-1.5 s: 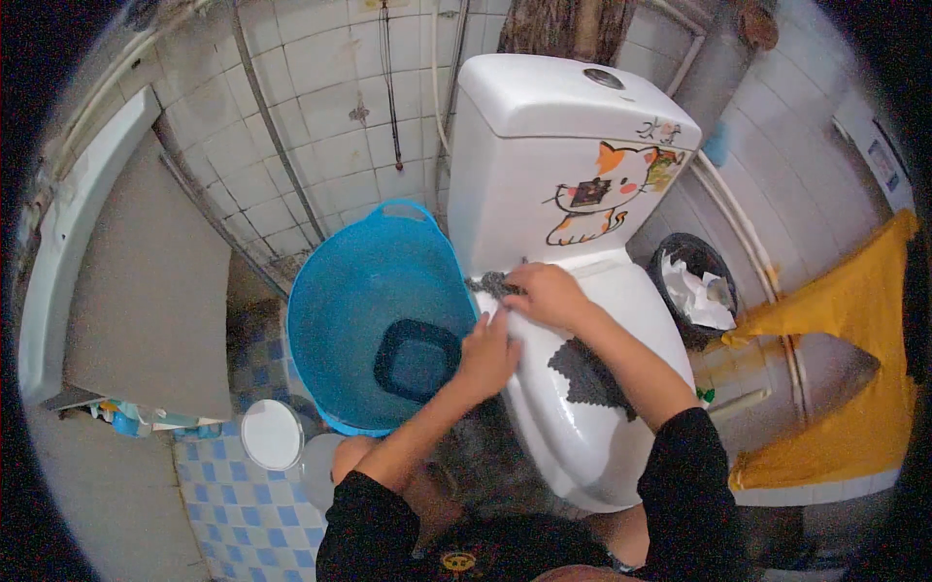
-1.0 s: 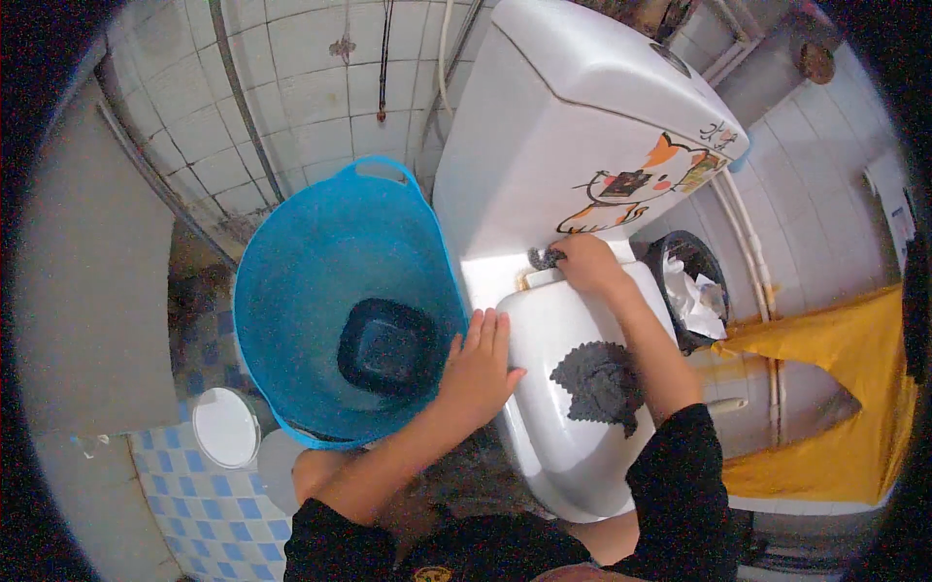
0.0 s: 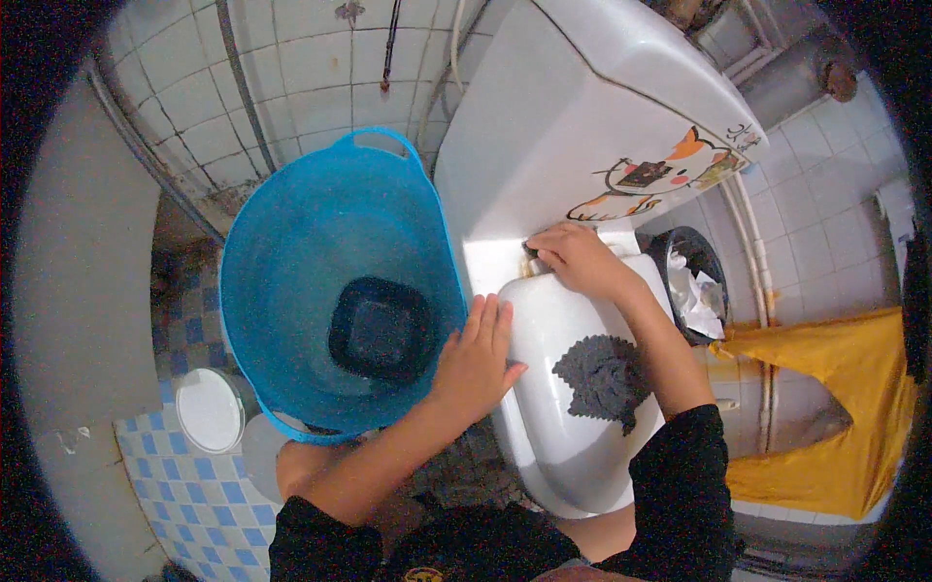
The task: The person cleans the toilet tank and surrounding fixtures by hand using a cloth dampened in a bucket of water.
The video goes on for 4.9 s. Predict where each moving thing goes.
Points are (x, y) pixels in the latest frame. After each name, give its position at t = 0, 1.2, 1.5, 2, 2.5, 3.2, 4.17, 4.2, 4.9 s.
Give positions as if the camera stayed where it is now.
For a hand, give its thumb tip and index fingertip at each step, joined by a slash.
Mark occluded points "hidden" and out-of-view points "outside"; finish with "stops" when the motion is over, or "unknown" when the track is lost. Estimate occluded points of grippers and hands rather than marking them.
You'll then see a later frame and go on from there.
gray steel wool scrubber: (534, 252) hidden hidden hidden (583, 230) (577, 233) hidden hidden hidden
left hand: (519, 368)/(502, 307) (512, 381)/(506, 313) stops
right hand: (543, 255)/(535, 244) (579, 260)/(552, 257) (595, 258)/(564, 253) (573, 261)/(540, 257) (566, 260)/(535, 256) (559, 258)/(528, 257) (580, 256)/(556, 254) (575, 256)/(550, 257) (589, 255)/(566, 254)

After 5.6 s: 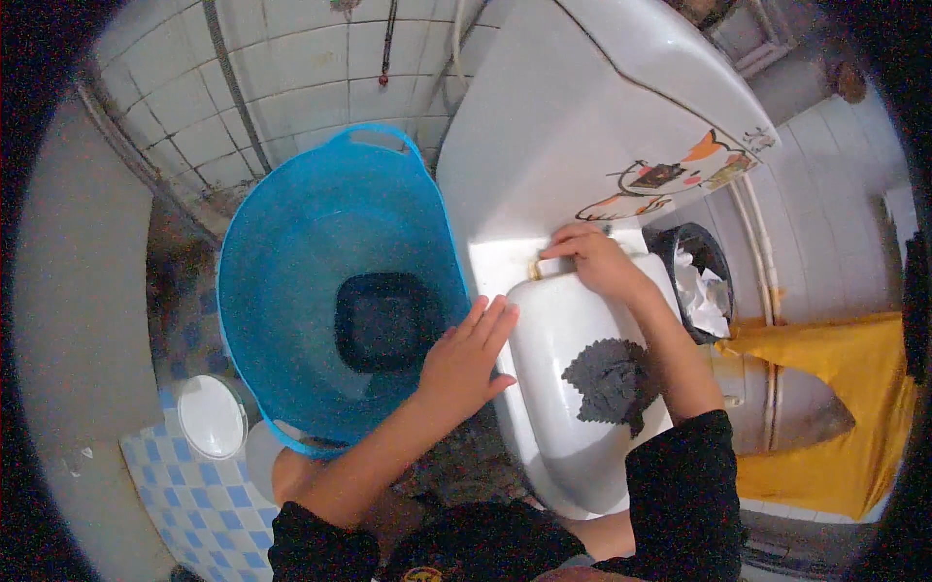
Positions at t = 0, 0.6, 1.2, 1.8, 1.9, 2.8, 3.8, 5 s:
gray steel wool scrubber: hidden (537, 262) (535, 262) (537, 265) (534, 265) (539, 258) (532, 263) (612, 270)
left hand: (507, 383)/(510, 311) (509, 382)/(509, 309) (509, 384)/(509, 309) (510, 384)/(511, 311) (509, 383)/(511, 309) (508, 380)/(509, 306) (512, 379)/(512, 307) (347, 325)/(331, 301)
right hand: (578, 258)/(549, 253) (553, 277)/(531, 275) (559, 265)/(531, 267) (540, 272)/(541, 269) (538, 271)/(541, 266) (534, 270)/(534, 264) (532, 263)/(529, 259) (615, 295)/(612, 269)

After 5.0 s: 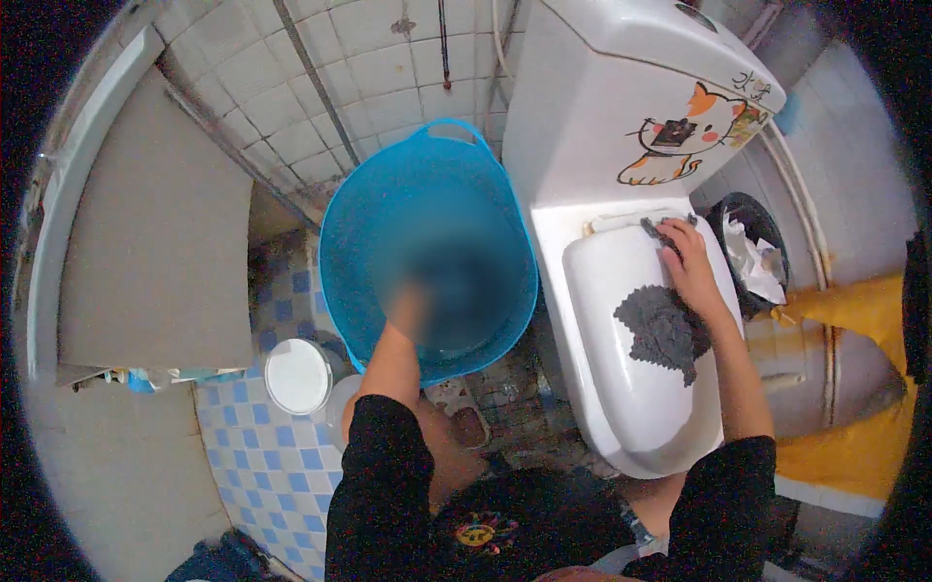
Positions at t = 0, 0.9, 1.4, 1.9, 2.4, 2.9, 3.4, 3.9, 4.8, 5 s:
gray steel wool scrubber: (663, 230) (696, 271) (696, 269) (695, 271) (688, 274) (690, 276) (687, 273) (686, 271) (686, 269) (673, 252)
small dark blue square basin: (453, 288) (447, 283) (470, 274) (446, 254) (524, 226) (514, 234) (582, 218) (431, 230) (442, 247) (442, 247)
left hand: (432, 295)/(417, 275) (430, 268)/(423, 253) (435, 268)/(423, 243) (379, 227)/(377, 229) (459, 157)/(444, 176) (437, 178)/(428, 200) (529, 126)/(508, 143) (367, 218)/(369, 231) (577, 289)/(573, 249) (592, 313)/(595, 266)
right hand: (667, 253)/(663, 229) (690, 296)/(692, 269) (685, 294)/(690, 267) (672, 296)/(684, 270) (667, 302)/(676, 277) (667, 303)/(680, 280) (661, 305)/(673, 278) (661, 303)/(671, 277) (688, 293)/(687, 265) (675, 274)/(675, 242)

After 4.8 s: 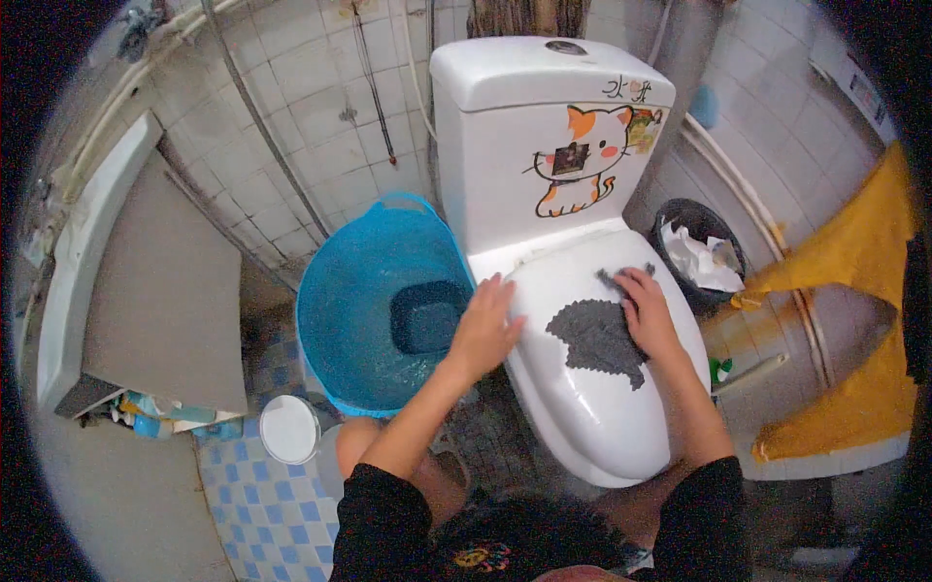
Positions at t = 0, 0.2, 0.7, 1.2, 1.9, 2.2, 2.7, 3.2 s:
gray steel wool scrubber: (620, 281) (604, 268) (519, 222) (510, 205) (502, 231) (510, 218) (524, 216) (516, 224)
left hand: (518, 319)/(508, 285) (536, 339)/(531, 296) (545, 355)/(536, 306) (542, 353)/(534, 307) unknown
right hand: (629, 303)/(620, 277) (611, 289)/(604, 260) (528, 209)/(530, 209) (522, 198)/(522, 196) (512, 220)/(509, 221) (526, 204)/(523, 207) (535, 198)/(529, 198) (526, 206)/(522, 206)

